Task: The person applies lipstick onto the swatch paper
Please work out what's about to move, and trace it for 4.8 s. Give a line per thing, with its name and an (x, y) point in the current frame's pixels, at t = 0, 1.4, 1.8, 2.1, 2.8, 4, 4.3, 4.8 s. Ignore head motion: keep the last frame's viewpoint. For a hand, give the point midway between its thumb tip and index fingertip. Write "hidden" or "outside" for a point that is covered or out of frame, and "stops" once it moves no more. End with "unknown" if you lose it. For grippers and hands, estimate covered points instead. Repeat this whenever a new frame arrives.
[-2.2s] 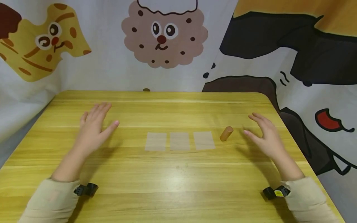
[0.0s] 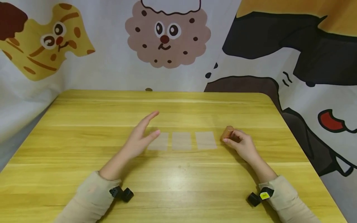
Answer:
red lipstick with copper base: (225, 136) (213, 136) (208, 137) (205, 139) (202, 142) (205, 142) (205, 141) (207, 135)
copper lipstick cap: (228, 131) (212, 130) (206, 131) (202, 133) (197, 136) (197, 137) (197, 137) (183, 122)
left hand: (159, 121) (191, 125) (197, 127) (199, 130) (201, 136) (198, 137) (198, 137) (184, 123)
right hand: (228, 140) (213, 138) (209, 139) (205, 141) (201, 145) (204, 143) (204, 143) (208, 139)

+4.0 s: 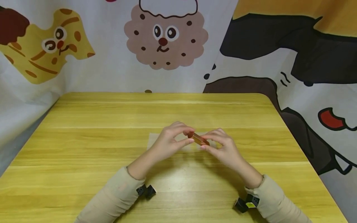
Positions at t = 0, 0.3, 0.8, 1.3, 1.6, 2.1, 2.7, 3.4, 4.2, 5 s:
copper lipstick cap: (195, 137) (195, 137) (182, 123) (171, 117) (164, 113) (154, 108) (145, 106) (141, 110) (141, 116) (141, 120)
left hand: (196, 137) (196, 137) (182, 124) (171, 116) (164, 112) (153, 107) (145, 104) (143, 107) (143, 114) (143, 118)

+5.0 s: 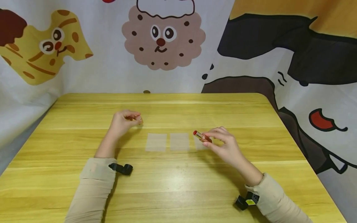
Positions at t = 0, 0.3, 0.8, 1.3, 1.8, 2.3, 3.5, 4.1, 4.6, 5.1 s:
left hand: (141, 118) (141, 119) (141, 121) (142, 120) (141, 117) (143, 111) (172, 120) (183, 129) (190, 136) (193, 139)

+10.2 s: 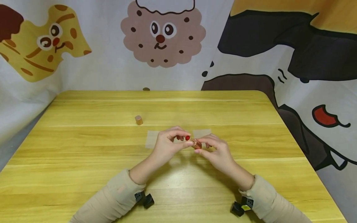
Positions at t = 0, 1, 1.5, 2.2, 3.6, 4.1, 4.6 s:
left hand: (192, 140) (193, 142) (194, 142) (193, 142) (192, 140) (184, 136) (169, 133)

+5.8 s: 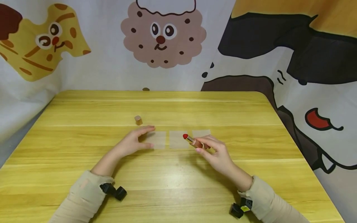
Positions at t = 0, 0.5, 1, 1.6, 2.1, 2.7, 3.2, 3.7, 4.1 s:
red lipstick with copper base: (195, 142) (193, 144) (191, 139) (185, 132) (178, 130) (170, 130) stops
right hand: (195, 147) (194, 149) (193, 143) (188, 135) (180, 133) (172, 132) (170, 131) stops

